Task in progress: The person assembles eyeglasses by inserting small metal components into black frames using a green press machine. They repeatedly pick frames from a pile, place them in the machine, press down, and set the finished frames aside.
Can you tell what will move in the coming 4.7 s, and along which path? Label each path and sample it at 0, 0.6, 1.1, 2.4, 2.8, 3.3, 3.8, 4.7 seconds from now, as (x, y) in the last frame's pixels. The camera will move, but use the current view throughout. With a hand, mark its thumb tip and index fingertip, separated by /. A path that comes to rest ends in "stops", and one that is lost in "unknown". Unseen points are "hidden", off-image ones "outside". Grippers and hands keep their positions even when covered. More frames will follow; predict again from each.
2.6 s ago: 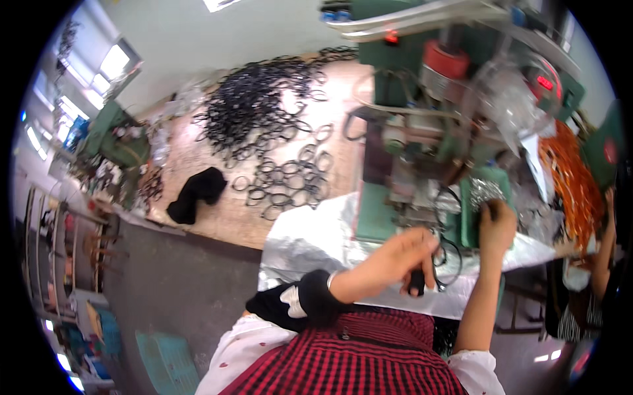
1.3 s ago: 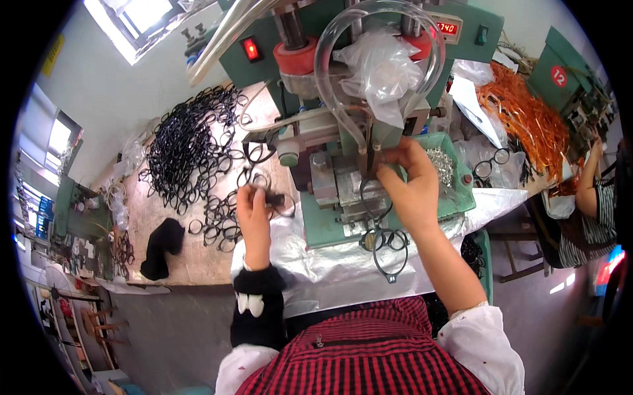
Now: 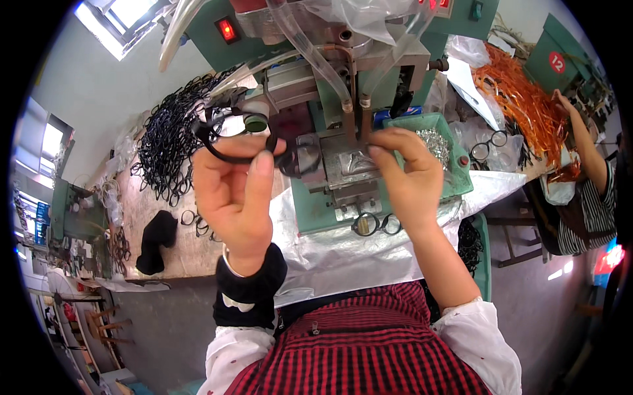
black eyeglass frame: (263, 148) (244, 123) (377, 211) (371, 213) (371, 213) (371, 213) hidden hidden
black eyeglass frame: hidden hidden hidden (232, 143) (252, 183) (343, 236) (400, 204) (404, 204)
left hand: (261, 159)/(246, 150) (272, 156)/(253, 142) (370, 225)/(372, 222) (221, 144)/(222, 143) (238, 186)/(235, 186) (328, 201)/(321, 200) (368, 225)/(372, 225) (244, 170)/(238, 172)
right hand: (376, 155)/(375, 141) (371, 170)/(385, 111) (430, 174)/(436, 160) (430, 177)/(429, 167) (372, 153)/(388, 121) (396, 160)/(402, 119) (428, 163)/(431, 156) (421, 144)/(421, 136)

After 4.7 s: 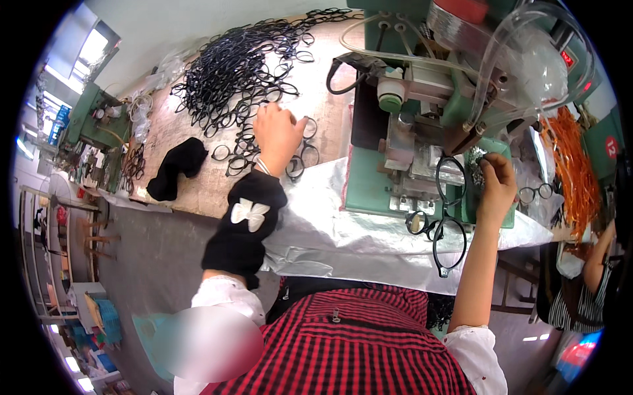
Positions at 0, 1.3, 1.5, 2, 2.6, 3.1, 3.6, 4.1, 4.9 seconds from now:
black eyeglass frame: hidden hidden hidden hidden hidden (312, 146) (381, 78) (452, 214) (449, 216)
left hand: (302, 122)/(294, 122) (435, 217)/(446, 220) (437, 217)/(445, 222) (253, 179)/(245, 161) (304, 122)/(307, 114) (306, 141)/(306, 135) (373, 98)/(369, 75) (436, 225)/(443, 224) (284, 150)/(285, 140)
right hand: (486, 165)/(489, 157) (506, 176)/(516, 157) (491, 200)/(495, 192) (493, 203)/(496, 200) (515, 226)/(518, 220) (459, 153)/(479, 134) (464, 169)/(478, 131) (487, 193)/(496, 182) (494, 182)/(496, 175)

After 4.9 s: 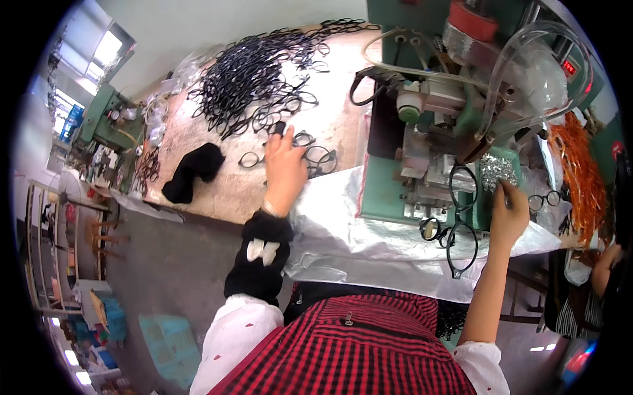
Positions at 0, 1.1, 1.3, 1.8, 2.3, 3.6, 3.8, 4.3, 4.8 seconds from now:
black eyeglass frame: hidden (407, 75) (474, 174) (468, 218) (462, 223) (462, 223) (462, 223) hidden hidden
black eyeglass frame: hidden hidden hidden hidden hidden (388, 108) (414, 145) (460, 222) (460, 217)
left hand: (301, 158)/(302, 149) (394, 94)/(387, 74) (432, 164)/(437, 155) (453, 203)/(459, 221) (273, 141)/(266, 141) (375, 116)/(370, 104) (408, 162)/(407, 153) (443, 232)/(456, 228) (238, 125)/(236, 119)
right hand: (504, 190)/(506, 183) (463, 162)/(477, 134) (473, 178)/(487, 140) (504, 212)/(509, 206) (508, 191)/(510, 184) (467, 163)/(483, 134) (472, 176)/(488, 139) (496, 202)/(500, 198) (512, 191)/(513, 183)

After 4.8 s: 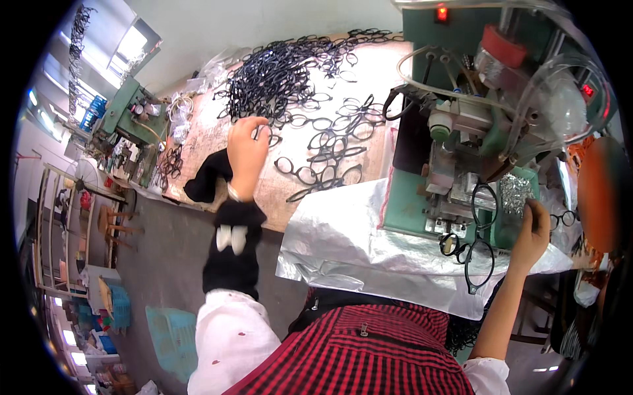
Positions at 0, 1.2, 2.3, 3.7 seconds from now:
black eyeglass frame: hidden (376, 144) (482, 234) (482, 234)
left hand: (268, 128)/(266, 122) (365, 150)/(364, 135) (338, 172)/(346, 161) (385, 134)/(408, 137)
right hand: (529, 211)/(530, 203) (490, 181)/(509, 157) (519, 206)/(523, 207) (491, 181)/(509, 156)

